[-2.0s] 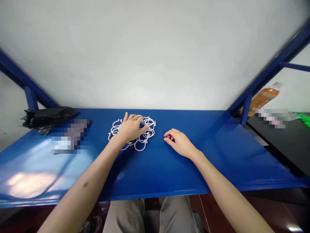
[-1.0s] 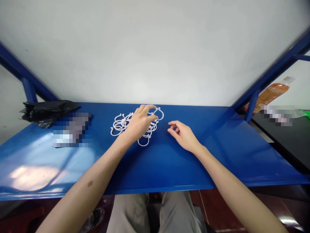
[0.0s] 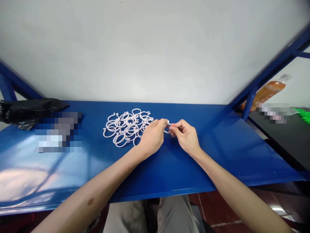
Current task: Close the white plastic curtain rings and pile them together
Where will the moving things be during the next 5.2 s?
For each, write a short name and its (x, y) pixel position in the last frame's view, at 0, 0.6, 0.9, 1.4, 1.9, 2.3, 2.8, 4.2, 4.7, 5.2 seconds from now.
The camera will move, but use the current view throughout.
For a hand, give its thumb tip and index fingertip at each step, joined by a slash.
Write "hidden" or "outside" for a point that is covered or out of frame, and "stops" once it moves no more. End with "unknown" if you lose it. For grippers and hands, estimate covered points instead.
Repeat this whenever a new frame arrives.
white plastic curtain ring: (168, 127) (195, 124) stops
white plastic curtain ring: hidden hidden (154, 120) (165, 126) (164, 129) (167, 124) (179, 119) (195, 123) stops
white plastic curtain ring: hidden hidden hidden (165, 136) (165, 135) (165, 132) (163, 125) (170, 125) (166, 130) (184, 120)
left hand: (164, 125)/(168, 125) (152, 124)/(153, 124) (155, 118)/(156, 117) (164, 123)/(165, 120) (162, 124)/(167, 122) (170, 127)/(163, 126) (163, 126)/(162, 129) (169, 126)/(165, 121) (165, 127)/(168, 126) (164, 124)/(161, 115)
right hand: (170, 126)/(172, 129) (198, 120)/(196, 120) (172, 127)/(171, 124) (169, 127)/(169, 128) (169, 129)/(167, 131) (171, 125)/(169, 123) (183, 118)/(182, 118) (174, 123)/(173, 122) (169, 130)/(167, 131) (187, 117)/(182, 114)

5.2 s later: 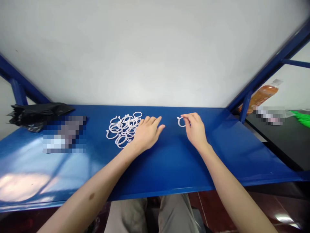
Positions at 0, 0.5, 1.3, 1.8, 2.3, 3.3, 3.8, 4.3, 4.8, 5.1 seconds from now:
white plastic curtain ring: (182, 122) (193, 123) (193, 123) (193, 123) (193, 123) hidden hidden hidden hidden hidden
white plastic curtain ring: hidden hidden (162, 128) (166, 128) (166, 133) (194, 123) stops
left hand: (163, 126)/(161, 118) (158, 130)/(156, 124) (168, 133)/(167, 124) (163, 126)/(165, 125) (164, 129)/(166, 133) (148, 130)/(158, 130) (152, 131)/(159, 130) (154, 131)/(159, 130) stops
right hand: (185, 118)/(180, 117) (195, 119)/(192, 119) (175, 132)/(169, 127) (169, 128)/(169, 124) (168, 132)/(167, 135) (197, 119)/(192, 118) (197, 119)/(191, 119) (195, 120)/(190, 121) (196, 121)/(193, 121) (197, 122)/(196, 121)

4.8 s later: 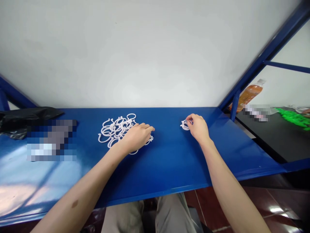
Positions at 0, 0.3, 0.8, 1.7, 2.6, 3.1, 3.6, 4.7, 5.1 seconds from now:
white plastic curtain ring: hidden hidden hidden (159, 135) (166, 125) (160, 131) (168, 125) (187, 123) (187, 123)
left hand: (150, 132)/(153, 132) (150, 132)/(153, 132) (149, 132)/(153, 132) (153, 126)/(151, 132) (158, 136)/(159, 138) (158, 128)/(159, 131) (160, 130)/(160, 128) (155, 126)/(155, 126) (157, 129)/(159, 130)
right hand: (189, 121)/(187, 121) (190, 121)/(190, 121) (190, 119)/(190, 119) (158, 133)/(159, 133) (168, 122)/(170, 126) (162, 128)/(163, 129) (171, 122)/(170, 122) (161, 130)/(161, 127) (160, 132)/(158, 134)

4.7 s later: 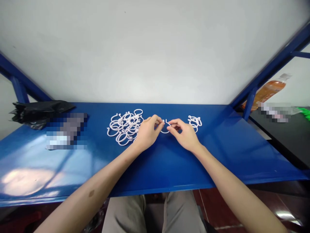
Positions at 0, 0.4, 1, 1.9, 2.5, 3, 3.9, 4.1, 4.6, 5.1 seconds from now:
white plastic curtain ring: (165, 127) (166, 130) (200, 126) (200, 127) (198, 129) (198, 128) hidden hidden hidden hidden
white plastic curtain ring: hidden hidden hidden hidden hidden hidden (146, 124) (150, 126) (154, 130) (176, 122)
left hand: (163, 123)/(162, 123) (164, 126)/(166, 127) (146, 125)/(150, 124) (143, 134)/(152, 130) (142, 133)/(151, 130) (145, 132)/(150, 134) (143, 119)/(144, 121) (148, 122)/(150, 120) (153, 127)/(155, 130) (150, 129)/(155, 125)
right hand: (169, 127)/(168, 124) (168, 129)/(166, 130) (203, 125)/(203, 126) (202, 125)/(202, 126) (199, 128)/(200, 129) (200, 126)/(201, 128) (152, 132)/(152, 131) (156, 127)/(156, 125) (161, 129)/(159, 133) (179, 119)/(176, 118)

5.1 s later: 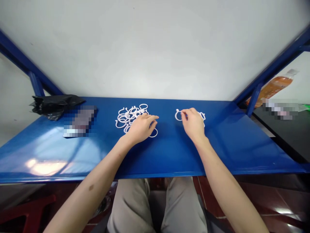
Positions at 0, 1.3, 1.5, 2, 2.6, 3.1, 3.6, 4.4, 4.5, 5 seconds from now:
white plastic curtain ring: (180, 115) (189, 119) (189, 119) hidden hidden hidden hidden hidden hidden hidden
white plastic curtain ring: (153, 132) (160, 125) (160, 126) (163, 126) (194, 114) hidden hidden hidden hidden hidden
white plastic curtain ring: hidden hidden hidden hidden hidden (144, 111) (145, 112) (161, 118) (162, 117) (162, 120)
left hand: (155, 122)/(159, 119) (161, 120)/(159, 122) (159, 122)/(159, 123) (160, 121)/(160, 121) (148, 115)/(146, 114) (146, 115)/(143, 107) (147, 116)/(145, 117) (163, 123)/(162, 125) (164, 123)/(163, 124) (158, 118)/(161, 115)
right hand: (183, 113)/(180, 113) (163, 123)/(162, 124) (163, 124)/(161, 126) (165, 121)/(163, 122) (194, 112)/(193, 113) (170, 120)/(169, 120) (161, 131)/(160, 132) (164, 120)/(166, 122) (165, 119)/(167, 120) (166, 119)/(165, 118)

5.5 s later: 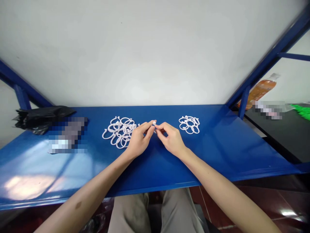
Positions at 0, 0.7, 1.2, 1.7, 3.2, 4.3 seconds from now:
white plastic curtain ring: (155, 127) (155, 132) (173, 117) (191, 117) hidden hidden
white plastic curtain ring: hidden hidden hidden hidden (151, 132) (190, 122)
left hand: (153, 127)/(157, 122) (152, 129)/(157, 128) (143, 122)/(145, 116) (134, 122)/(136, 119) (149, 129)/(149, 131) (146, 131)/(145, 133)
right hand: (157, 130)/(155, 130) (157, 132)/(155, 135) (175, 116)/(174, 116) (189, 114)/(191, 114) (154, 132)/(152, 133) (192, 120)/(190, 120)

